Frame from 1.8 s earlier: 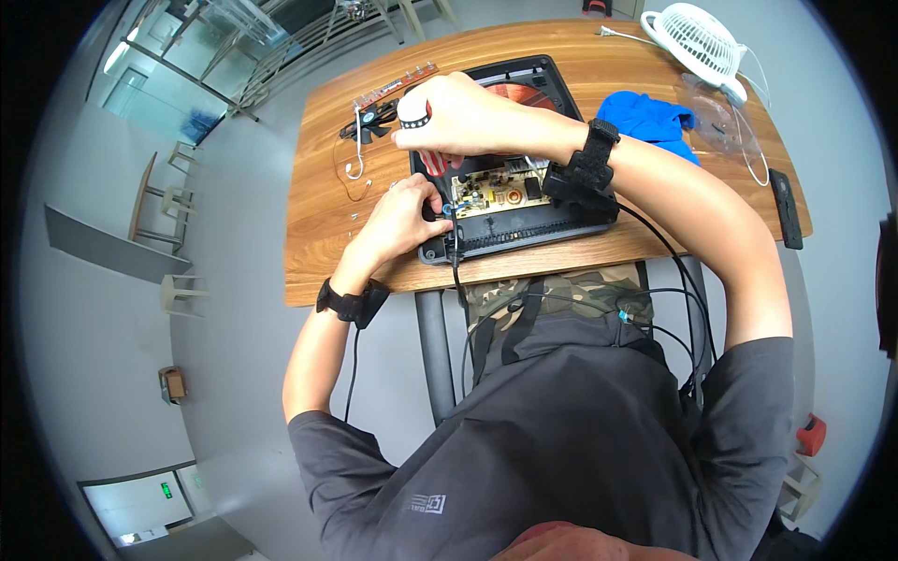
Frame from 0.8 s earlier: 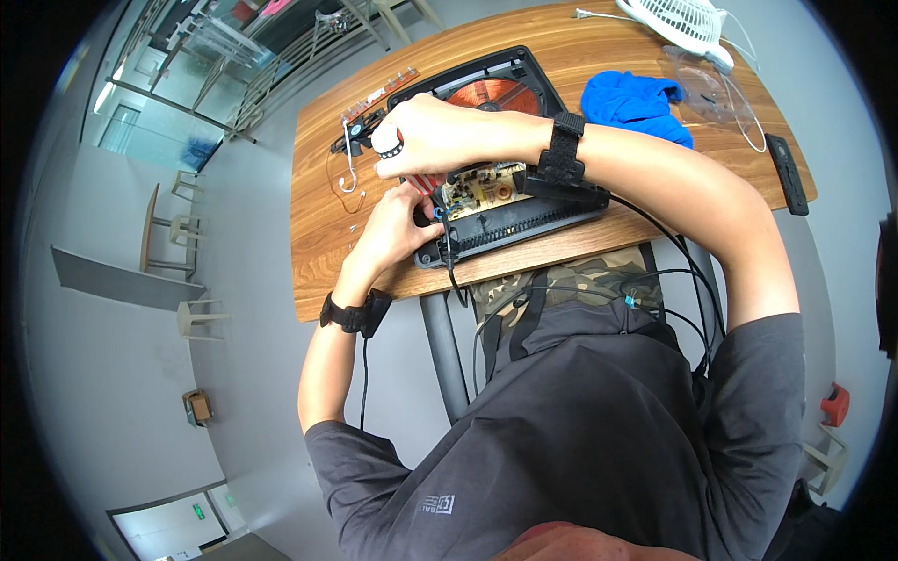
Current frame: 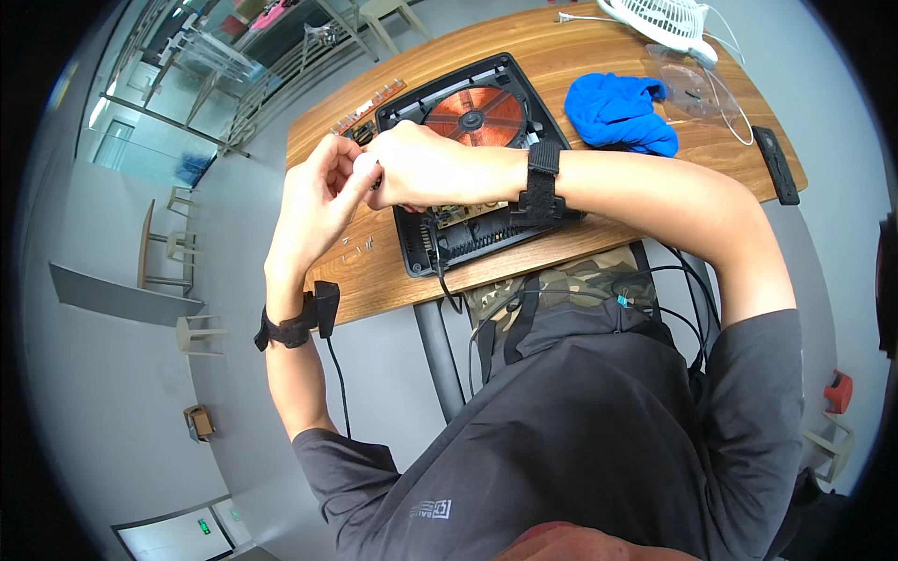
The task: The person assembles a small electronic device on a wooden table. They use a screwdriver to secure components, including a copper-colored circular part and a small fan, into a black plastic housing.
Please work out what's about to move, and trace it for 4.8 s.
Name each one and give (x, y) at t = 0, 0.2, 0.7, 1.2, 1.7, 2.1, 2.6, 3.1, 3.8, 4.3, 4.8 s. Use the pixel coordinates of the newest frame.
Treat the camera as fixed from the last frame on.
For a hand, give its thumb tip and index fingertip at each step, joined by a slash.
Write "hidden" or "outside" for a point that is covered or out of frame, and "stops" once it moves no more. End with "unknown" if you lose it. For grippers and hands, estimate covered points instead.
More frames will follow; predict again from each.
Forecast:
left hand: (369, 165)/(363, 165) (377, 166)/(363, 163) (373, 175)/(370, 161) (382, 163)/(381, 146) (376, 160)/(374, 140) (359, 156)/(360, 137) (369, 161)/(367, 147) (369, 173)/(371, 146) (370, 173)/(376, 151) (371, 171)/(369, 146) (370, 169)/(365, 148)
right hand: (369, 192)/(383, 185) (368, 204)/(379, 192) (384, 201)/(376, 176) (390, 201)/(389, 185) (381, 207)/(392, 187) (379, 200)/(381, 179) (385, 199)/(382, 175) (376, 203)/(380, 190) (383, 203)/(383, 189) (378, 203)/(386, 189) (373, 211)/(385, 195)

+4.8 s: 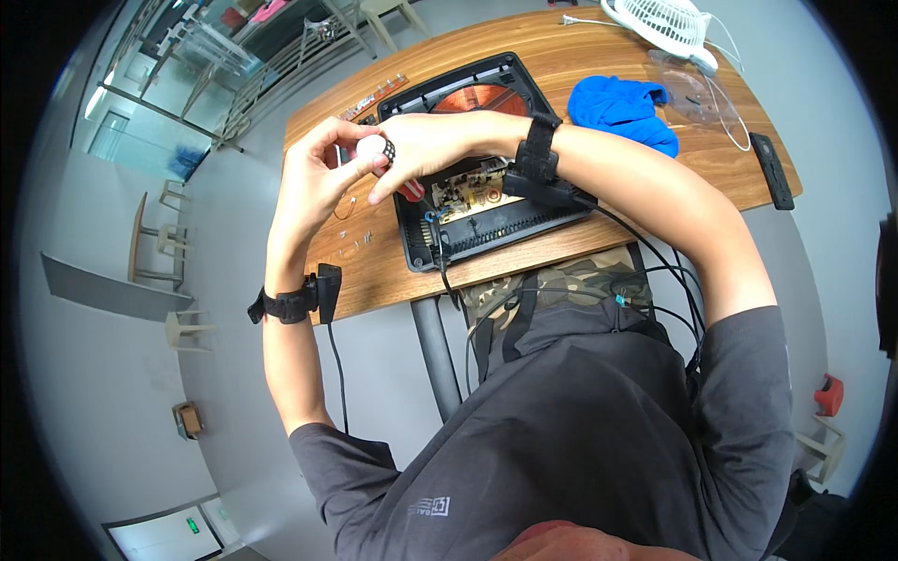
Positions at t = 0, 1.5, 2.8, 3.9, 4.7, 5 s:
red and white screwdriver: (403, 181) (405, 187) (390, 187) (291, 232) (307, 237) (313, 236)
left hand: (375, 160)/(371, 138) (374, 163)/(383, 128) (379, 167)/(379, 137) (267, 236)/(277, 241) (306, 246)/(302, 244) (312, 249)/(301, 240)
right hand: (377, 202)/(389, 187) (389, 193)/(380, 174) (377, 193)/(368, 176) (504, 119)/(496, 83) (496, 127)/(491, 87) (495, 127)/(490, 87)

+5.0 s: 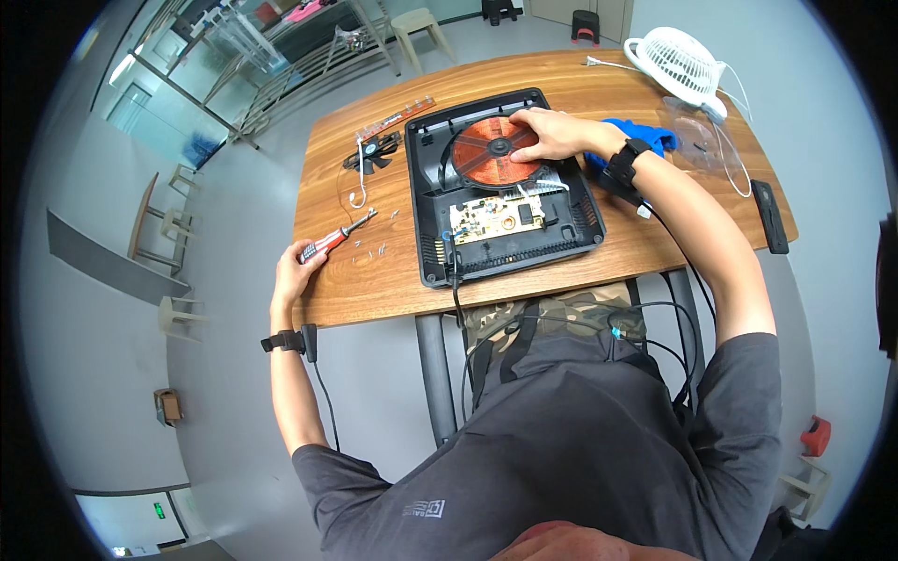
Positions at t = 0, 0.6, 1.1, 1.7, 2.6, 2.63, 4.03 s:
round copper coil: (498, 149) (495, 148) (497, 149) (501, 152) (500, 194) stops
left hand: (323, 255)/(313, 245) (325, 252)/(310, 228) (443, 170)/(438, 153) (472, 184)/(448, 161) (466, 227)/(448, 226) (466, 227)/(448, 226) (460, 228)/(437, 232)
right hand: (514, 159)/(512, 120) (503, 152)/(509, 116) (501, 133)/(512, 120) (498, 132)/(504, 117) (498, 176)/(491, 150) (498, 176)/(491, 150) (537, 161)/(524, 154)

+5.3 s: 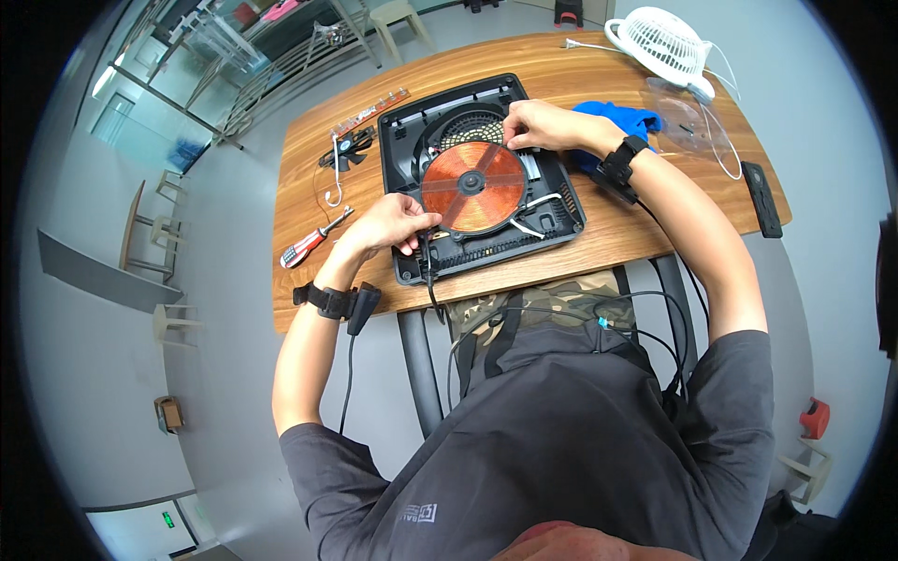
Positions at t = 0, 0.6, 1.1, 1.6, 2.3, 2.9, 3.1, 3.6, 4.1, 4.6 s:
round copper coil: (473, 184) (474, 181) (480, 158) (496, 157) (487, 163) (484, 168) (482, 170) (481, 172) (473, 183) (479, 184)
left hand: (439, 220)/(422, 228) (441, 210)/(424, 217) (433, 176)/(435, 175) (424, 173)/(426, 167) (433, 199)/(431, 200) (436, 204)/(430, 200) (433, 204)/(430, 203) (430, 200)/(424, 201) (436, 194)/(426, 203) (440, 198)/(427, 206)
right hand: (510, 146)/(511, 142) (504, 143)/(508, 139) (442, 119)/(446, 130) (448, 107)/(447, 123) (440, 115)/(453, 134) (437, 124)/(455, 139) (437, 130)/(454, 140) (434, 139)/(450, 142) (438, 159)/(444, 141) (492, 146)/(495, 139)

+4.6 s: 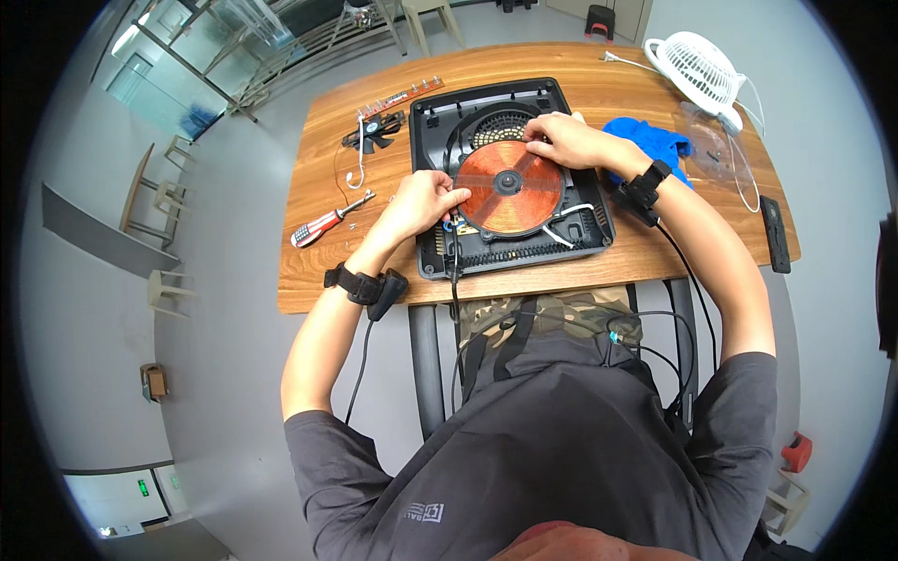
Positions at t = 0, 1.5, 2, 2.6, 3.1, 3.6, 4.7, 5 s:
red and white screwdriver: (326, 223) (326, 223) (326, 223) (341, 210) (324, 223) (313, 195) (471, 113) (483, 111)
left hand: (467, 193)/(452, 199) (450, 195)/(439, 204) (452, 193)/(444, 189) (334, 209)/(334, 201) (308, 244)/(305, 223) (298, 204)/(288, 195) (395, 110)/(392, 108) (356, 228)/(352, 221)
right hand: (525, 148)/(528, 141) (534, 149)/(533, 149) (538, 148)/(537, 147) (542, 145)/(540, 145) (543, 146)/(541, 145) (541, 145)/(538, 145) (453, 130)/(479, 115) (462, 127)/(494, 117)

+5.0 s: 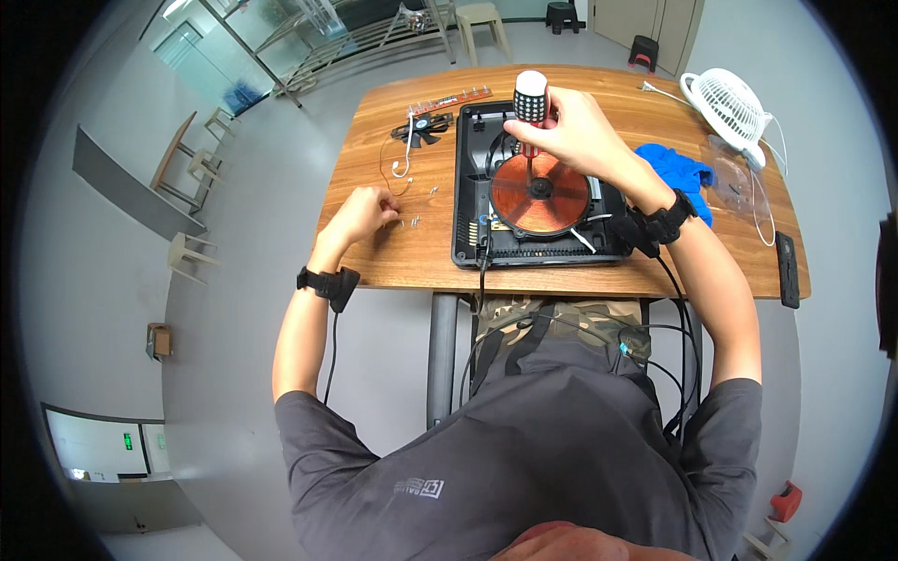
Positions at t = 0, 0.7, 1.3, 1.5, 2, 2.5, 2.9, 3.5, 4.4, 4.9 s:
red and white screwdriver: (530, 118) (543, 135) (542, 133) (544, 134) (542, 139) (536, 139) (537, 136) (522, 142) (529, 145) (522, 163)
small silver screw: (401, 222) (402, 221) (400, 223) (393, 225) (398, 239) (429, 205) (501, 210) (502, 218) (518, 223) (521, 229)
left hand: (395, 214)/(392, 207) (399, 221)/(398, 217) (396, 223)/(397, 217) (390, 227)/(391, 221) (394, 241)/(392, 238) (423, 209)/(420, 208) (491, 204)/(489, 200) (496, 210)/(496, 209) (515, 222)/(511, 218) (516, 226)/(519, 220)
right hand: (510, 130)/(538, 126) (520, 149)/(546, 145) (524, 148)/(545, 142) (523, 149)/(546, 143) (522, 152)/(545, 148) (511, 151)/(537, 147) (511, 140)/(528, 126) (493, 148)/(508, 127) (503, 154)/(520, 134) (498, 174)/(514, 144)

